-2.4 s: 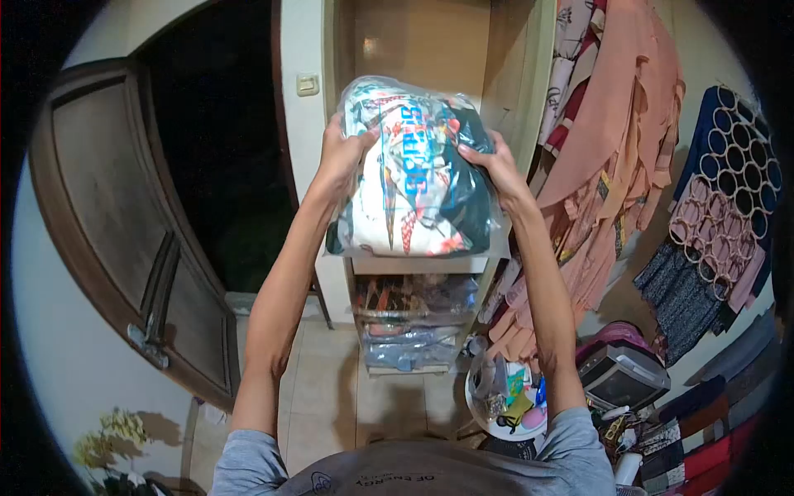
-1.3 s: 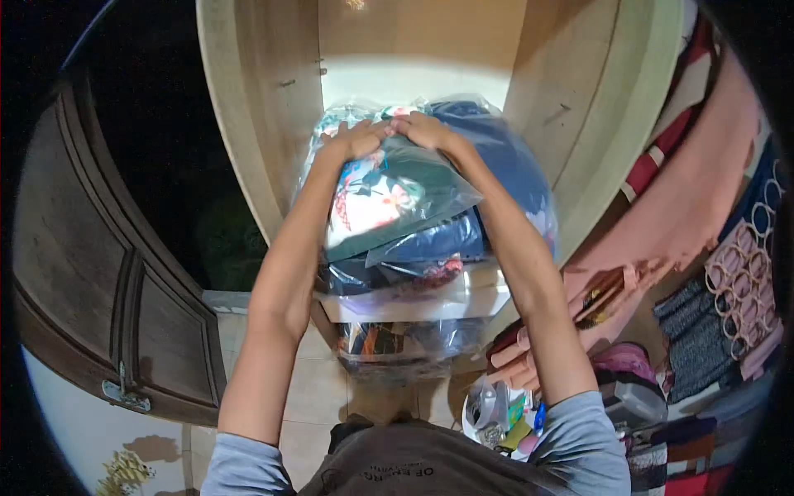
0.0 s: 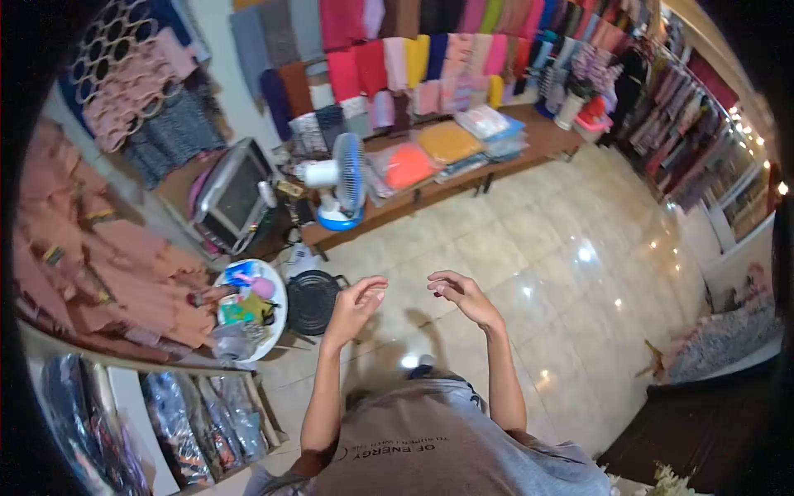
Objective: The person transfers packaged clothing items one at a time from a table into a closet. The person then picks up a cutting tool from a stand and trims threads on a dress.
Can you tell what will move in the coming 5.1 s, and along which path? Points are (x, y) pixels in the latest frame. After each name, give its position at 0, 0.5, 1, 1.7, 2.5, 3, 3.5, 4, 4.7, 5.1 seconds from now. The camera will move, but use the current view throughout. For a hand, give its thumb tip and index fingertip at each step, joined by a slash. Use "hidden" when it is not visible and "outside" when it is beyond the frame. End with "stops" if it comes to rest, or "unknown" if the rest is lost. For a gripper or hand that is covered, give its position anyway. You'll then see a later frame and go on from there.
white garment in red-lettered bag: (484, 122) (484, 122) (484, 122) (484, 122) (481, 120) (484, 118) (491, 116) (489, 152) (308, 297) (107, 414)
left hand: (380, 295)/(384, 282) (467, 218)/(471, 211) (486, 141)/(487, 141) (500, 102)/(500, 100) (493, 125)/(494, 135) (489, 125)/(486, 129) (496, 122)/(488, 129) (506, 168)/(501, 188) (338, 330)/(324, 384) (115, 462)/(106, 476)
right hand: (439, 287)/(432, 280) (505, 217)/(498, 212) (515, 151)/(509, 149) (519, 102)/(515, 103) (474, 111)/(469, 111) (484, 112)/(478, 114) (490, 110)/(473, 111) (478, 137)/(456, 144) (289, 263)/(262, 280) (90, 370)/(78, 365)

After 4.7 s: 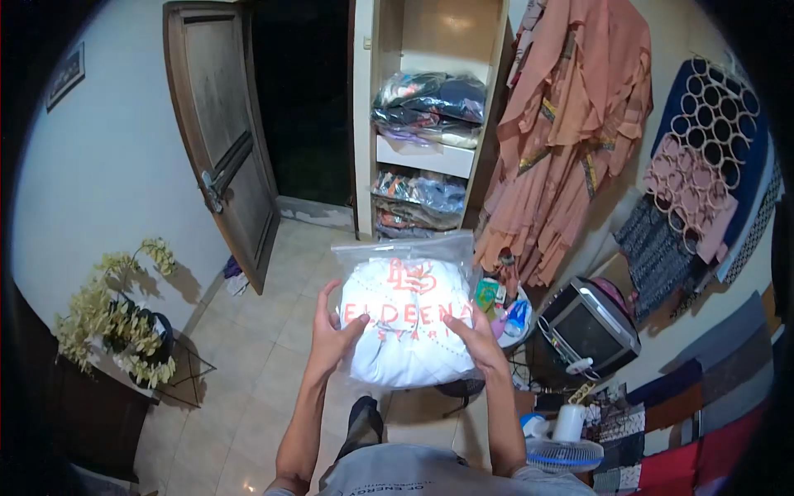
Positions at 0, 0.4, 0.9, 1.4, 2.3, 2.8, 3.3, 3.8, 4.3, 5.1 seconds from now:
white garment in red-lettered bag: (407, 316) (406, 133) (424, 67) (423, 85) (426, 68) stops
left hand: (366, 317)/(341, 283) (376, 119)/(371, 105) (404, 49)/(405, 45) (426, 67)/(427, 68) (441, 94)/(448, 84) (431, 334)/(445, 344) outside outside unknown
right hand: (446, 319)/(452, 296) (434, 126)/(445, 117) (440, 56)/(441, 57) (424, 67)/(425, 69) (447, 113)/(452, 111) (422, 391)/(432, 393) outside outside unknown

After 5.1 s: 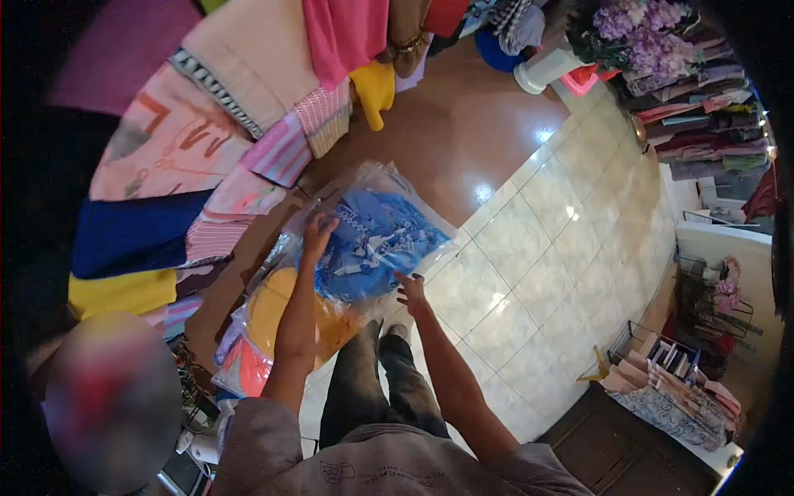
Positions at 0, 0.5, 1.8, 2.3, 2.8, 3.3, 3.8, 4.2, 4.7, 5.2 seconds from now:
bagged bright blue patterned garment: (376, 242) (378, 253) outside outside outside hidden outside outside outside hidden
left hand: (334, 220)/(325, 213) (347, 235)/(326, 226) outside outside outside unknown
right hand: (393, 270)/(411, 273) (400, 275)/(412, 264) outside outside outside unknown

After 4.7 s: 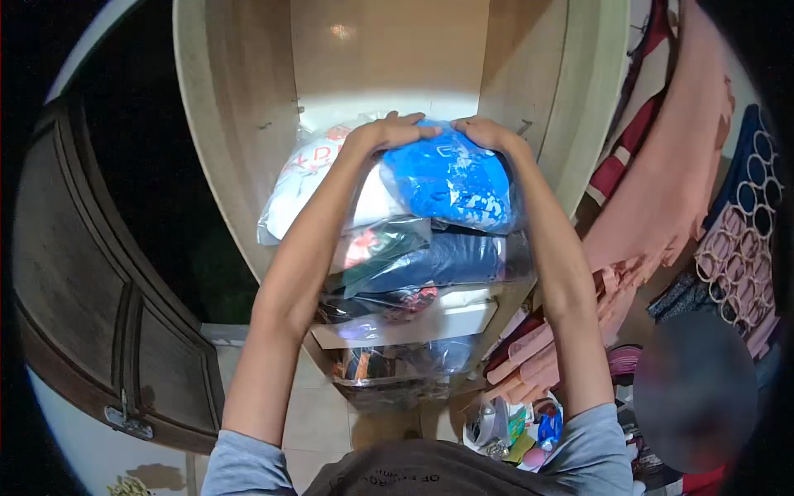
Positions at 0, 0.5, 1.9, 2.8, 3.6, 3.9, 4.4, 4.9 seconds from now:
bagged bright blue patterned garment: (452, 177) (446, 201) stops
left hand: (439, 132)/(419, 117) (476, 365)/(485, 308) unknown
right hand: (449, 126)/(453, 128) (496, 338)/(502, 300) unknown

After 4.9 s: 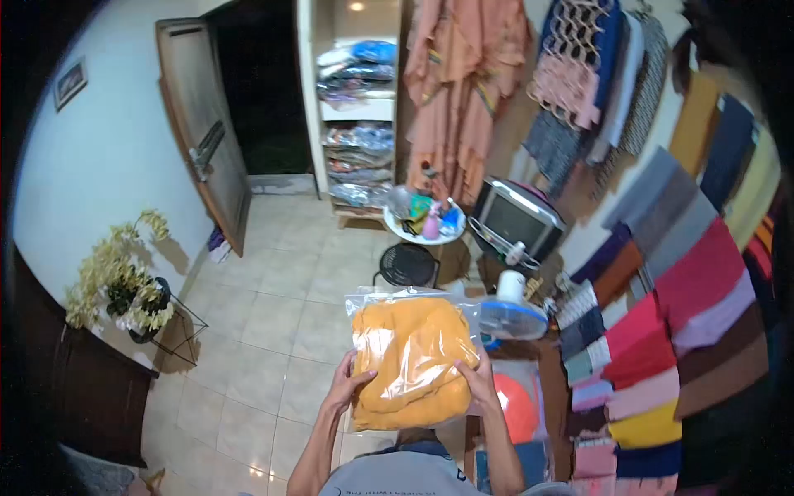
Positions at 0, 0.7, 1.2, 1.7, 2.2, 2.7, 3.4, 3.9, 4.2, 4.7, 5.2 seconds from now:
bagged mustard yellow garment: (412, 361) (333, 184) (317, 77) (338, 38) (353, 46) (353, 52) (343, 46) stops
left hand: (375, 373)/(366, 350) (299, 191)/(291, 185) (296, 72)/(298, 69) (328, 22)/(325, 28) (344, 34)/(343, 32) (350, 40)/(349, 42) (345, 42)/(347, 39) (351, 138)/(356, 141) (335, 206)/(339, 213) (351, 300)/(353, 308) (453, 382)/(456, 390)
right hand: (455, 362)/(465, 343) (365, 169)/(373, 159) (344, 68)/(354, 63) (365, 27)/(366, 26) (362, 34)/(366, 33) (350, 37)/(353, 41) (358, 45)/(360, 44) (347, 154)/(355, 157) (308, 227)/(316, 231) (320, 319)/(331, 325) (429, 415)/(439, 414)

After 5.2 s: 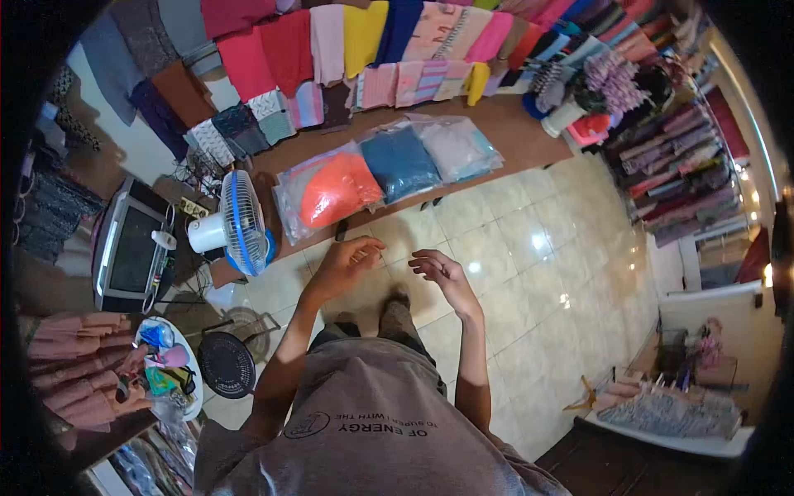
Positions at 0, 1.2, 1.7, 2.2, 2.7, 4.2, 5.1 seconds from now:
bagged neon coral and gray garment: (333, 190) (326, 192) (324, 194) (296, 336) (208, 487) hidden hidden
left hand: (376, 258)/(379, 250) (328, 204)/(329, 208) (325, 211)/(327, 210) (313, 362)/(303, 371) outside unknown
right hand: (424, 266)/(415, 257) (321, 170)/(317, 161) (334, 173)/(331, 174) (293, 301)/(278, 305) (178, 458)/(159, 452) unknown

